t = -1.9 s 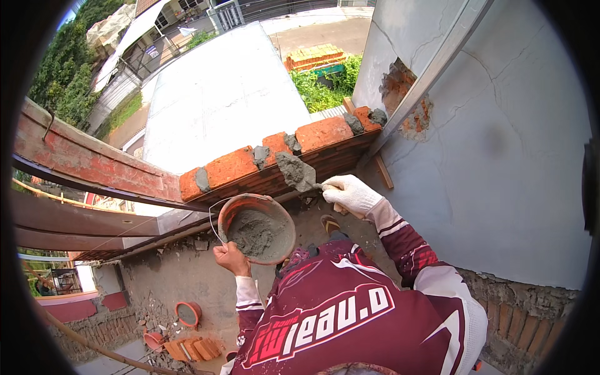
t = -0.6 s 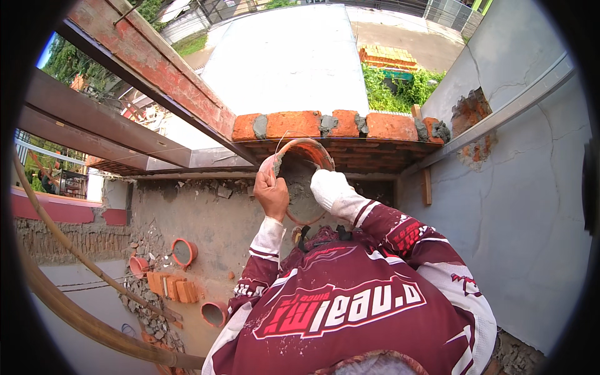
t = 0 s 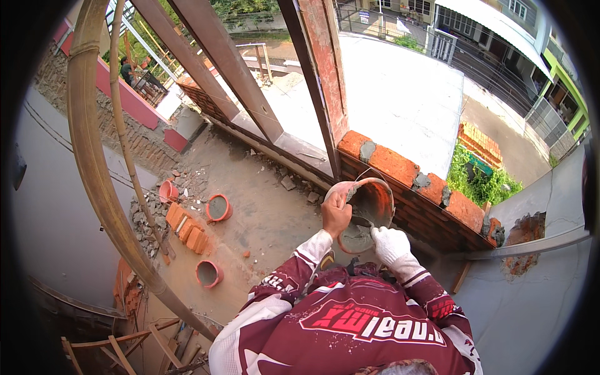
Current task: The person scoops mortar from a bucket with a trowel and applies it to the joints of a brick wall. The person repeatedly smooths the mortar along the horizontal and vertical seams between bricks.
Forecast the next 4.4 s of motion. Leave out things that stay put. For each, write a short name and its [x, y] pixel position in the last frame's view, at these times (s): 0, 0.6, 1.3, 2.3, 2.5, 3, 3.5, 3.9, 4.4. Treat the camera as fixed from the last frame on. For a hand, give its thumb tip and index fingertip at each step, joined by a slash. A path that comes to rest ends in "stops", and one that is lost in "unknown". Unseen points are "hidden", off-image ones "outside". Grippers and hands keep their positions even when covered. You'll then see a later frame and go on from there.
orange mortar bucket with wire handle: [361, 214] [359, 204] [364, 211] [373, 220] [379, 218] [362, 220] [329, 219] stops
pointed trowel with wooden handle: [366, 224] [375, 208] [388, 210] [394, 222] [374, 237] [413, 233] [498, 231] [487, 250] [484, 234]
left hand: [345, 204]/[337, 207] [335, 198]/[326, 204] [341, 203]/[333, 207] [354, 210]/[347, 214] [359, 207]/[350, 211] [335, 211]/[327, 214] [302, 214]/[296, 217] [295, 219]/[289, 222] [298, 215]/[292, 217]
right hand: [375, 242]/[379, 235] [386, 230]/[389, 224] [396, 231]/[396, 227] [400, 243]/[400, 241] [379, 246]/[382, 245] [424, 251]/[417, 252] [494, 248]/[499, 248] [487, 255]/[481, 257] [480, 238]/[479, 245]

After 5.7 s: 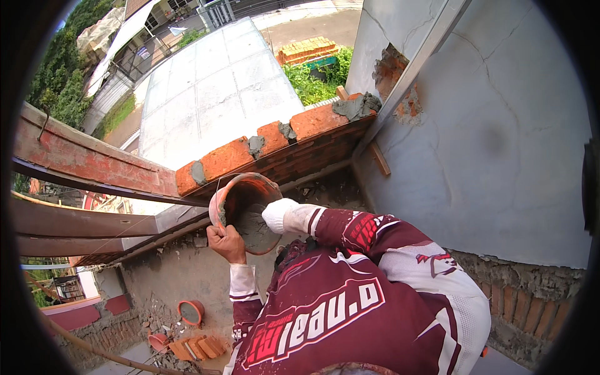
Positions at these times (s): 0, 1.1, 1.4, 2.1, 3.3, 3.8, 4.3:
orange mortar bucket with wire handle: [247, 211] [245, 220] [249, 218] [241, 245] [241, 256] [241, 256] [239, 251]
pointed trowel with wooden handle: [258, 214] [266, 203] [264, 238] [339, 136] [358, 110] [355, 109] [370, 108]
left hand: [224, 228]/[221, 238] [226, 234]/[224, 244] [226, 232]/[223, 243] [221, 263]/[219, 271] [225, 275]/[223, 279] [223, 275]/[221, 281] [221, 268]/[221, 275]
right hand: [276, 226]/[278, 223] [283, 213]/[284, 210] [274, 238]/[285, 241] [347, 146]/[347, 152] [357, 105]/[355, 109] [353, 104]/[351, 111] [362, 127]/[368, 125]

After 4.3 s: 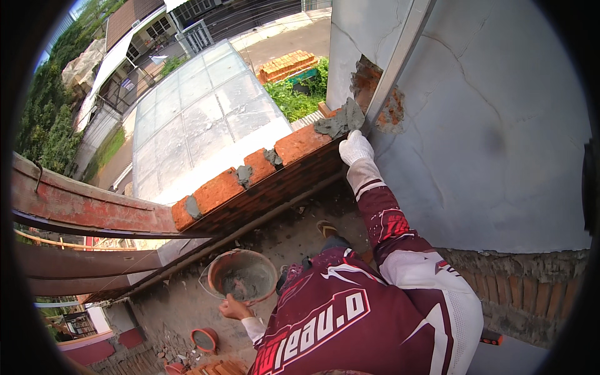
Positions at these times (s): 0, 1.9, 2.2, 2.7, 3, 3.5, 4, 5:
orange mortar bucket with wire handle: [243, 277] [242, 277] [244, 281] [241, 276] [239, 275] [231, 280] [241, 263] [275, 242]
pointed trowel with wooden handle: [353, 122] [339, 133] [350, 124] [320, 163] [339, 171] [292, 176] [263, 261] [280, 253]
left hand: [228, 295]/[228, 302] [232, 295]/[231, 302] [234, 298]/[234, 304] [230, 295]/[229, 300] [227, 293]/[226, 300] [218, 296]/[218, 301] [224, 275]/[217, 274] [256, 258]/[252, 269]
right hand: [348, 142]/[353, 139] [342, 148]/[345, 148] [348, 132]/[348, 139] [319, 179]/[323, 179] [336, 178]/[333, 180] [299, 173]/[290, 178] [279, 272]/[282, 267] [302, 254]/[301, 250]

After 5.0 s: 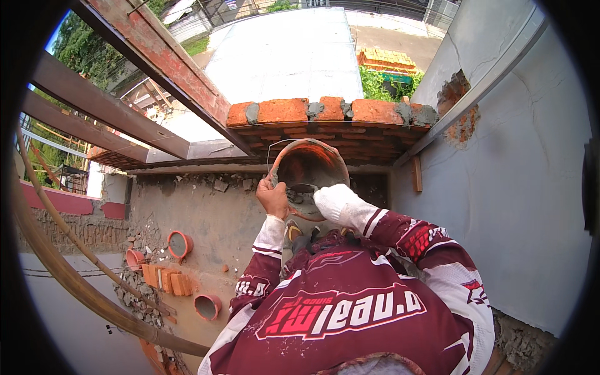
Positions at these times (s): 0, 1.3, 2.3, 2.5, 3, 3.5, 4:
orange mortar bucket with wire handle: [308, 178] [257, 203] [229, 202] [224, 198] [250, 196] [240, 196] [243, 213]
pointed trowel with wooden handle: [307, 189] [262, 206] [247, 186] [247, 195] [254, 191] [262, 204] [251, 196]
left hand: [282, 183]/[273, 189] [241, 214]/[236, 217] [216, 213]/[209, 220] [213, 206]/[207, 212] [234, 215]/[232, 217] [230, 210]/[227, 214] [233, 235]/[231, 243]
right hand: [326, 201]/[326, 198] [282, 213]/[281, 206] [263, 193]/[263, 191] [260, 202]/[264, 199] [274, 189]/[271, 183] [269, 201]/[273, 196] [273, 198]/[274, 190]

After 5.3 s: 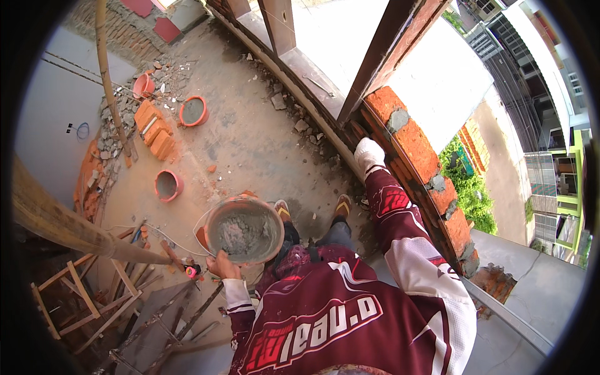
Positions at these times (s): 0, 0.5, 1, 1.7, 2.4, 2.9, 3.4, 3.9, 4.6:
orange mortar bucket with wire handle: [244, 231] [240, 226] [243, 230] [237, 225] [220, 224] [227, 223] [254, 234] [268, 222] [284, 180]
pointed trowel with wooden handle: [359, 134] [367, 136] [359, 144] [335, 140] [333, 123] [344, 134] [335, 199] [334, 208] [289, 191]
left hand: [223, 252]/[217, 252] [218, 246]/[212, 248] [222, 251]/[216, 254] [214, 245]/[207, 248] [198, 241]/[191, 237] [205, 236]/[197, 238] [233, 253]/[226, 251] [246, 236]/[238, 240] [252, 183]/[248, 172]
right hand: [361, 149]/[363, 148] [366, 149]/[373, 146] [358, 163]/[363, 159] [328, 138]/[325, 142] [321, 115]/[318, 120] [332, 141]/[330, 143] [350, 208]/[351, 211] [349, 219]/[348, 222] [308, 210]/[306, 204]

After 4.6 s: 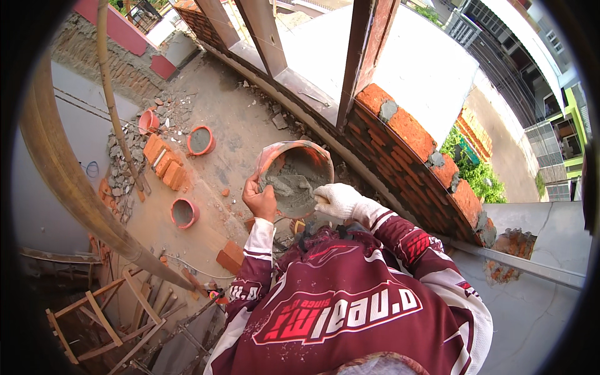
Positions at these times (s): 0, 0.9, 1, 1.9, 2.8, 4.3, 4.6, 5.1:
orange mortar bucket with wire handle: [295, 178] [299, 182] [298, 189] [270, 240] [272, 240] [294, 189] [292, 184] [296, 184]
pointed trowel with wooden handle: [302, 187] [313, 189] [323, 188] [371, 164] [383, 155] [300, 206] [315, 181] [304, 209]
left hand: [267, 185]/[262, 176] [270, 192]/[265, 191] [271, 200]/[264, 203] [251, 259]/[243, 262] [253, 260]/[245, 264] [269, 198]/[260, 205] [268, 195]/[259, 203] [268, 190]/[260, 180]
right hand: [321, 202]/[319, 198] [331, 208]/[335, 206] [339, 209]/[344, 203] [378, 177]/[382, 175] [379, 164]/[385, 161] [309, 215]/[310, 212] [338, 198]/[335, 191] [322, 209]/[322, 217]

